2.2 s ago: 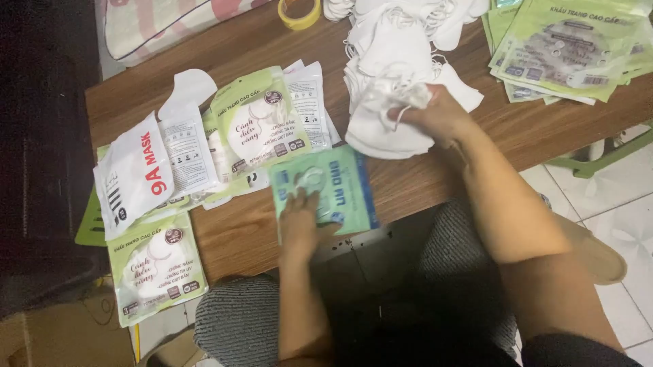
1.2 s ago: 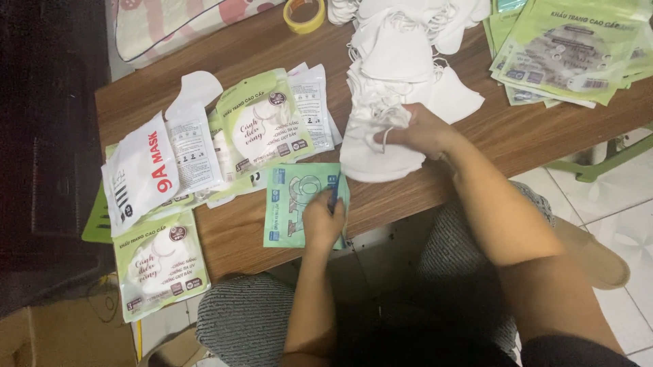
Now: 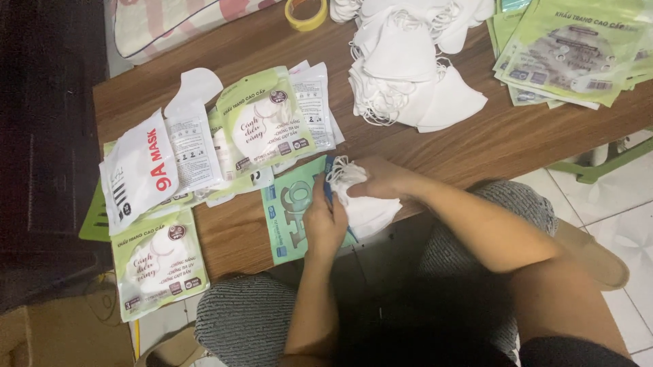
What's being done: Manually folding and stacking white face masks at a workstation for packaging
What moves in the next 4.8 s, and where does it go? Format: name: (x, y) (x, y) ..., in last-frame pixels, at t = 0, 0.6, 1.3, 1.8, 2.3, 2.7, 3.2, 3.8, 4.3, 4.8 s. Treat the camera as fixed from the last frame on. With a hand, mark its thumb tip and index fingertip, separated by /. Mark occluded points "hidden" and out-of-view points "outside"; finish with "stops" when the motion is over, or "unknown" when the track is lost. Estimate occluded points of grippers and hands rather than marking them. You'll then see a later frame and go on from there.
teal Bao An 9A mask pouch: (303, 210) (292, 217) (369, 222) (331, 190) (275, 126) (251, 132) stops
bundle of white face masks: (365, 200) (352, 197) hidden hidden hidden hidden hidden hidden hidden hidden
stack of white face masks: (398, 49) (398, 49) (398, 49) (398, 49) (398, 49) (398, 49) (391, 46) (399, 41) (384, 166) (382, 165)
left hand: (334, 196)/(323, 177) (351, 201)/(342, 175) (357, 221)/(343, 197) (291, 195)/(297, 192) (259, 207)/(230, 202) (273, 206)/(256, 198) (310, 196)/(306, 188) (314, 195)/(313, 186) (320, 191)/(317, 185) (328, 189)/(327, 182)
right hand: (342, 192)/(342, 180) (345, 204)/(332, 192) (369, 199)/(361, 194) (378, 125)/(373, 108) (279, 133)/(293, 117) (277, 119)/(290, 95) (397, 87)/(389, 49) (422, 37)/(428, 16) (381, 145)/(374, 132) (375, 158)/(378, 141)

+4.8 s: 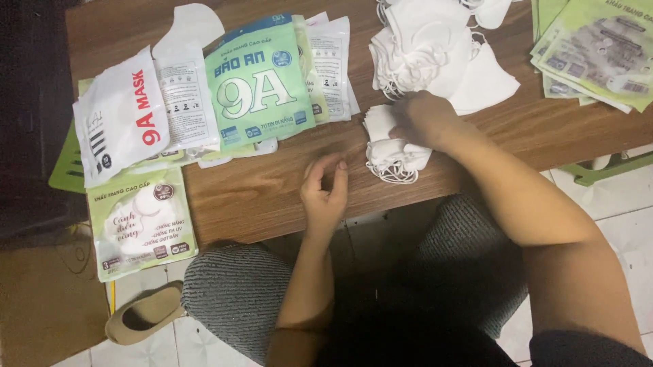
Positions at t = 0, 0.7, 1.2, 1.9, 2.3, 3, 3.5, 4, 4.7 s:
stack of white face masks: (396, 143) (398, 146) (406, 156) (397, 142) (401, 140) (401, 140) (403, 143) stops
gathered stack of white face masks: hidden hidden (370, 150) (336, 152) (333, 131) (381, 149) (342, 120) (337, 130) (333, 133)
left hand: (342, 163)/(341, 156) (350, 161)/(348, 154) (362, 128)/(362, 125) (320, 128)/(326, 127) (322, 110)/(326, 108) (373, 128)/(379, 118) (329, 114)/(339, 103) (311, 114)/(318, 104) (318, 116)/(321, 111)
right hand: (390, 134)/(395, 116) (394, 136)/(394, 123) (370, 143)/(370, 125) (392, 136)/(391, 111) (407, 99)/(406, 85) (389, 131)/(390, 121) (399, 118)/(397, 105) (399, 131)/(400, 114) (406, 115)/(406, 110)

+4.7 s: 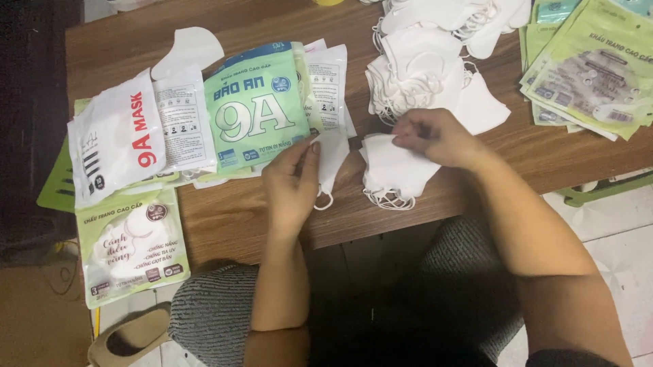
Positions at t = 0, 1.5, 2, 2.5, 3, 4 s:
stack of white face masks: (395, 171) (394, 169) (398, 173) (404, 182) stops
gathered stack of white face masks: (326, 161) (332, 161) (335, 165) (338, 169) (363, 181) (354, 174)
left hand: (312, 145)/(315, 139) (297, 147)/(301, 136) (307, 148)/(309, 139) (322, 149)/(322, 141) (347, 160)/(349, 153) (335, 158)/(335, 151)
right hand: (398, 142)/(397, 137) (385, 160)/(383, 136) (394, 162)/(395, 141) (405, 130)/(401, 121) (372, 164)/(374, 158) (372, 151)/(377, 155)

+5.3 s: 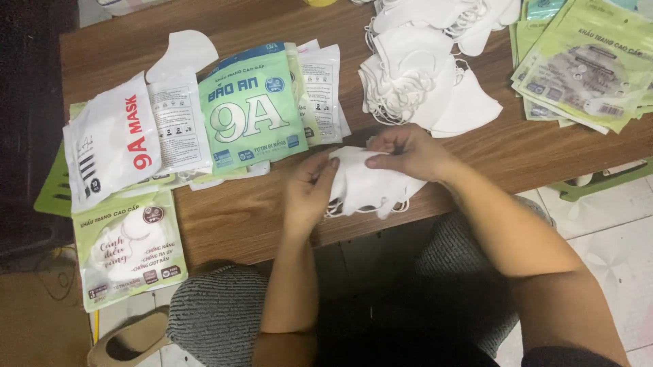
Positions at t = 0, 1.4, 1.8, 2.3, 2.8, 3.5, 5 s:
gathered stack of white face masks: (357, 180) (328, 165) (330, 169) (359, 179) (358, 180) (358, 179) (335, 171)
left hand: (334, 162)/(336, 154) (304, 155)/(303, 142) (310, 154)/(309, 142) (336, 163)/(334, 155) (342, 164)/(343, 154) (338, 162)/(334, 144) (313, 169)/(317, 155)
right hand: (368, 165)/(367, 154) (386, 160)/(388, 142) (388, 152)/(386, 140) (371, 160)/(369, 152) (365, 159)/(364, 151) (357, 167)/(358, 151) (390, 160)/(387, 144)

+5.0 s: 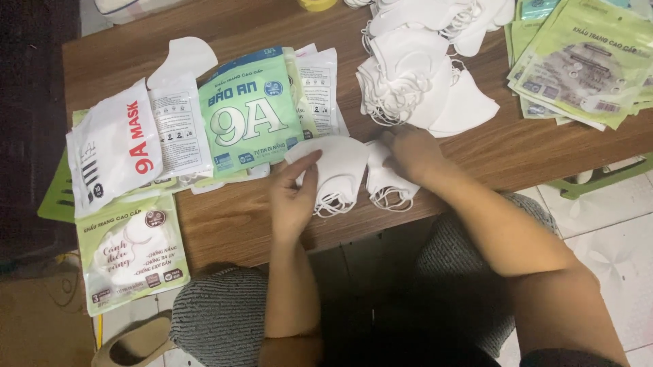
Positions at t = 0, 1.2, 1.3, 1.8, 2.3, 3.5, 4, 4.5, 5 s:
stack of white face masks: (391, 175) (391, 175) (391, 175) (391, 175) (392, 167) (364, 193) (369, 192) (382, 189) hidden
gathered stack of white face masks: (335, 171) (361, 181) (358, 180) (357, 180) (355, 180) (366, 186) (367, 186) stops
left hand: (313, 169)/(316, 155) (347, 167)/(344, 165) (338, 165)/(339, 164) (335, 165)/(337, 165) (335, 164)/(335, 165) (345, 167)/(354, 167) (348, 168)/(356, 168) (341, 163)/(347, 163) (352, 166)/(353, 164)
right hand: (389, 160)/(386, 144) (376, 138)/(377, 140) (378, 141)/(383, 129) (386, 154)/(382, 125) (392, 139)/(388, 126) (373, 155)/(369, 152) (373, 157)/(368, 151) (377, 167)/(376, 160) (366, 169)/(368, 163)

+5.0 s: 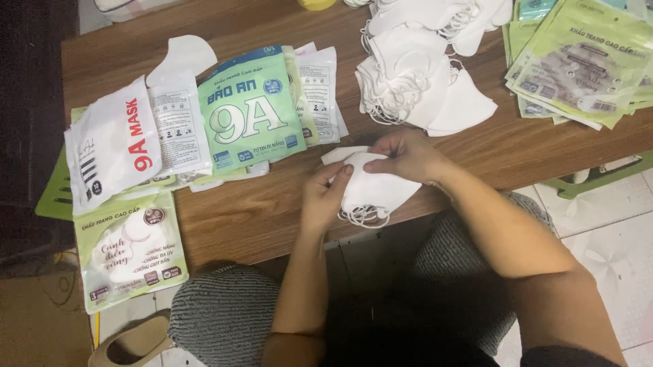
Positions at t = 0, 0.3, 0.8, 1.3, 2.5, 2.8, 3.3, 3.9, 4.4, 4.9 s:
gathered stack of white face masks: (371, 183) (365, 179) (362, 181) (357, 174) (361, 178) (357, 174) (363, 179) stops
small bunch of white face masks: hidden (406, 53) (404, 48) (411, 60) (378, 160) (391, 143) (376, 162) (395, 74) (401, 69) (428, 67)
left hand: (352, 164)/(353, 162) (342, 164)/(340, 164) (337, 161)/(339, 159) (336, 155)/(330, 156) (332, 154)/(338, 153) (330, 155)/(332, 155) (334, 155)/(342, 156) (341, 162)/(338, 158) (338, 162)/(342, 160) (343, 169)/(331, 141)
right hand: (366, 167)/(368, 162) (373, 142)/(373, 135) (401, 60)/(429, 26) (437, 41)/(442, 35) (390, 141)/(391, 137) (415, 117)/(414, 114) (388, 139)/(390, 139) (408, 65)/(420, 55) (398, 81)/(428, 31) (446, 66)/(466, 38)

